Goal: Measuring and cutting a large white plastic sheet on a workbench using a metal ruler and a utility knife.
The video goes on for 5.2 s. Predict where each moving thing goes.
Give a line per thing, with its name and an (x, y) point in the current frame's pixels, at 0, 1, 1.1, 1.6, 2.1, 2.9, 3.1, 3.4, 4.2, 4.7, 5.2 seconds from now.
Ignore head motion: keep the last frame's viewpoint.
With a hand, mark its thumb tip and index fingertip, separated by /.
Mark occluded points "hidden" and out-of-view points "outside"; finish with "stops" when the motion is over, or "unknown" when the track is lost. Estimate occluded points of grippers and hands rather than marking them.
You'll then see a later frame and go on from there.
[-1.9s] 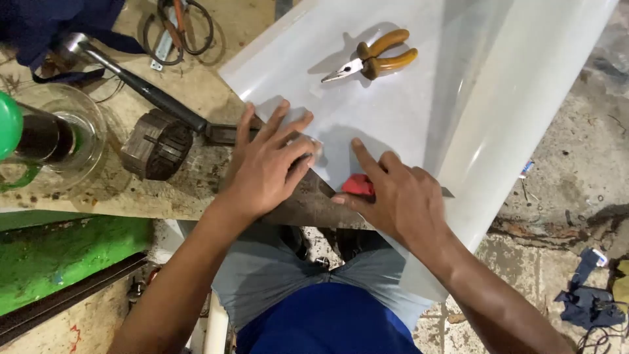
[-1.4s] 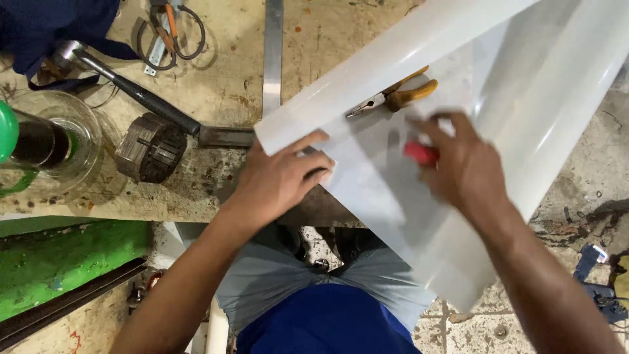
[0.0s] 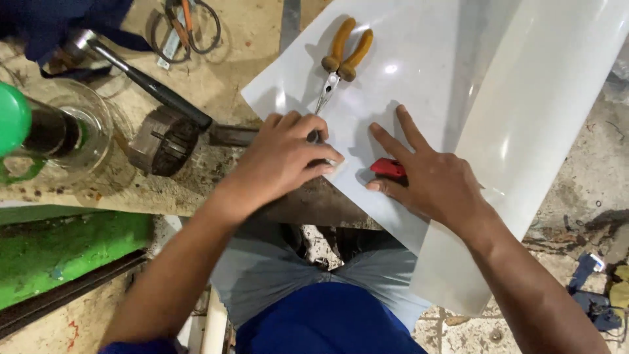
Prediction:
large white plastic sheet: (437, 123) (433, 110) stops
red utility knife: (392, 169) (351, 142) (352, 140) (351, 142) (351, 142) (426, 150) (408, 164) (393, 171) (388, 187) (389, 190) (361, 119)
small white rectangular plastic piece: (332, 167) (320, 163) (320, 163) (320, 163) (320, 163) (330, 159) (332, 158) (331, 159) (332, 161) (331, 161) (319, 150)
left hand: (328, 172)/(338, 158) (322, 160)/(322, 157) (320, 159)/(322, 156) (321, 161)/(322, 154) (318, 163)/(321, 156) (304, 159)/(330, 153) (305, 158)/(331, 152) (310, 158)/(328, 155) (309, 158)/(326, 156) (308, 161)/(324, 157) (313, 156)/(313, 143)
right hand: (368, 188)/(374, 125) (329, 169)/(350, 131) (328, 168)/(351, 130) (326, 167)/(351, 130) (325, 168)/(350, 132) (415, 141)/(396, 132) (395, 165)/(389, 142) (380, 174)/(375, 152) (378, 188)/(369, 167) (385, 191)/(372, 173) (337, 153)/(370, 127)

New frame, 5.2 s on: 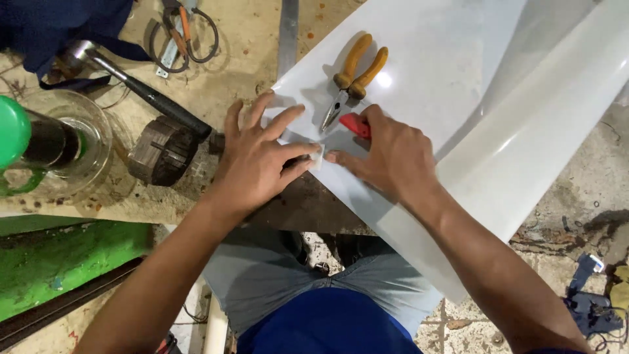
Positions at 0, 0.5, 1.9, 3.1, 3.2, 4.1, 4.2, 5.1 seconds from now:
large white plastic sheet: (452, 118) (449, 113) (456, 119) (431, 140) (438, 135) stops
red utility knife: (358, 126) (362, 123) (385, 151) (352, 168) (352, 170) (350, 171) (354, 174) (393, 187)
small white rectangular plastic piece: (316, 156) (312, 149) hidden (325, 184) stops
left hand: (310, 163)/(310, 150) (308, 154)/(308, 141) (354, 215)/(351, 192) (318, 192)/(323, 179) (318, 191)/(324, 179) (316, 194)/(323, 181) (316, 196)/(322, 180) (314, 188)/(324, 181)
right hand: (334, 159)/(367, 133) (338, 146)/(364, 84) (363, 170)/(371, 111) (323, 195)/(364, 119) (323, 195)/(365, 118) (321, 197)/(361, 119) (327, 196)/(357, 120) (383, 193)/(362, 170)

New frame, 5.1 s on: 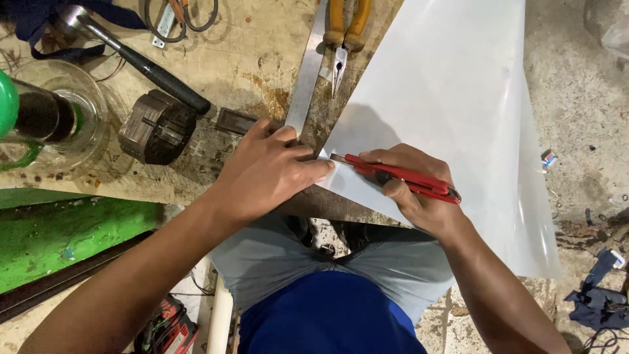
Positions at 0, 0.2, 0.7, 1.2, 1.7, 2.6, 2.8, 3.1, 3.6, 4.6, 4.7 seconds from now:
large white plastic sheet: (452, 123) (452, 123) (452, 123) (452, 123) (452, 123) (452, 123) (452, 123) (452, 123) (467, 136) (460, 172) (458, 161)
red utility knife: (401, 177) (400, 179) (398, 183) (411, 189) (350, 127) (348, 127) (349, 133) (346, 168) (350, 200) (350, 195) (349, 192)
yellow-handled pliers: (343, 40) (343, 40) (343, 40) (343, 40) (343, 40) (343, 40) (343, 40) (343, 42) outside (133, 32) (131, 36)
small white rectangular plastic piece: (329, 171) (329, 171) (330, 171) (329, 169) (325, 172) (281, 167) (279, 169) stops
left hand: (317, 173)/(328, 166) (317, 174)/(328, 167) (317, 172)/(326, 166) (318, 173)/(331, 164) (328, 229)/(316, 185) (316, 216)/(298, 164) (317, 162)/(331, 136) (359, 60)/(334, 31) (296, 34)/(299, 37) (122, 89)/(116, 63) (122, 92)/(119, 70)
right hand: (389, 184)/(368, 156) (385, 188)/(367, 159) (379, 196)/(362, 165) (406, 200)/(376, 167) (321, 157)/(361, 138) (331, 160)/(355, 122) (341, 161)/(345, 104) (350, 179)/(340, 155) (340, 211)/(326, 171) (346, 203)/(326, 174) (349, 206)/(325, 171)

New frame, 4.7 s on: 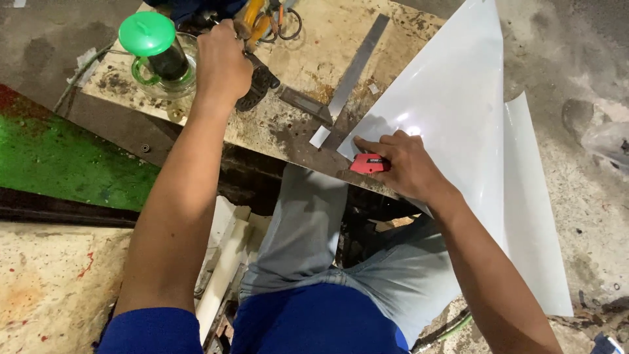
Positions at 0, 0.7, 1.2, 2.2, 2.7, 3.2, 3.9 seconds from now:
large white plastic sheet: (457, 123) (450, 112) (450, 118) (457, 128) (432, 76) (403, 46) (398, 49)
red utility knife: (371, 164) (373, 164) (371, 170) (372, 170) (383, 170) (390, 150) (393, 153)
yellow-handled pliers: (255, 27) (234, 29) stops
metal L-shaped square ruler: (350, 79) (350, 79) (350, 79) (350, 79) (350, 79) (350, 79) (333, 113)
left hand: (237, 57)/(243, 42) (210, 50)/(214, 17) (311, 18)/(323, 8) (411, 82)/(398, 85) (362, 59)/(356, 61) (332, 79)/(318, 80) (314, 118)/(321, 101)
right hand: (369, 178)/(357, 142) (362, 175)/(357, 140) (376, 179)/(359, 138) (374, 168)/(358, 138) (400, 171)/(358, 140) (409, 161)/(376, 121) (409, 166)/(389, 130)

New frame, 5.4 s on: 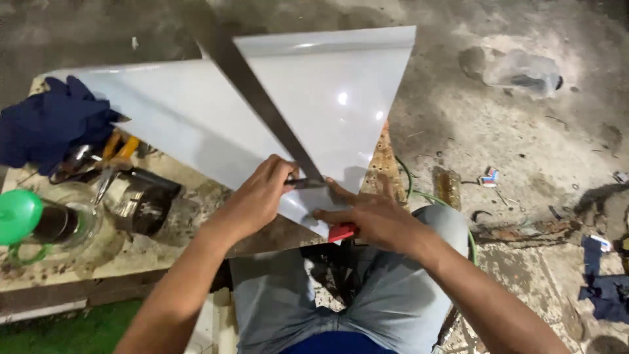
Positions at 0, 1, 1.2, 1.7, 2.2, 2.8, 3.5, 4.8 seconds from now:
large white plastic sheet: (280, 108) (268, 106) (265, 107) (282, 92) (279, 98) (274, 105) (230, 88) (279, 116)
red utility knife: (343, 232) (343, 197) (356, 187) (322, 242) (326, 244) (333, 245) (334, 246) (371, 246)
metal L-shaped square ruler: (273, 120) (342, 136) (346, 127) (347, 166) (342, 173) (338, 172) (341, 170) (372, 182)
left hand: (290, 187)/(295, 185) (322, 198)/(323, 157) (330, 193)/(332, 154) (326, 157)/(332, 128) (186, 103)/(154, 78) (165, 110)/(96, 97) (120, 134)/(90, 117) (377, 161)/(374, 131)
right hand: (350, 235)/(319, 220) (347, 207)/(330, 177) (353, 198)/(341, 170) (304, 252)/(328, 201) (341, 240)/(325, 212) (356, 245)/(328, 215) (351, 247)/(332, 215) (392, 250)/(366, 215)

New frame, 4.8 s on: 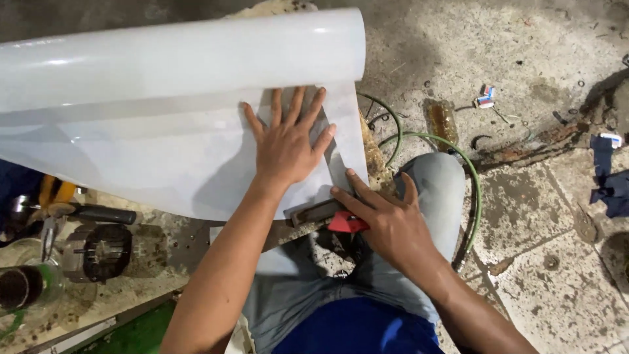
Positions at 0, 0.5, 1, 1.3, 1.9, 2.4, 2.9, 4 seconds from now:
large white plastic sheet: (201, 108) (169, 120) (156, 126) (160, 121) (161, 128) (159, 121) (160, 119) (166, 125)
red utility knife: (349, 223) (298, 263) (273, 278) (260, 276) (254, 289) (270, 271) (263, 277) (266, 292)
metal L-shaped square ruler: (332, 155) (284, 176) (274, 184) (272, 176) (269, 188) (268, 183) (264, 181) (268, 192)
left hand: (333, 129)/(323, 92) (285, 144)/(263, 101) (272, 183)/(265, 121) (269, 180)/(269, 126) (265, 204)/(272, 131) (264, 196)/(273, 120) (262, 202)/(271, 123) (265, 218)/(273, 129)
right hand: (373, 221)/(335, 193) (325, 243)/(289, 225) (300, 253)/(264, 233) (284, 252)/(256, 233) (272, 267)/(252, 248) (301, 265)/(268, 234) (264, 261)/(263, 236) (277, 265)/(266, 250)

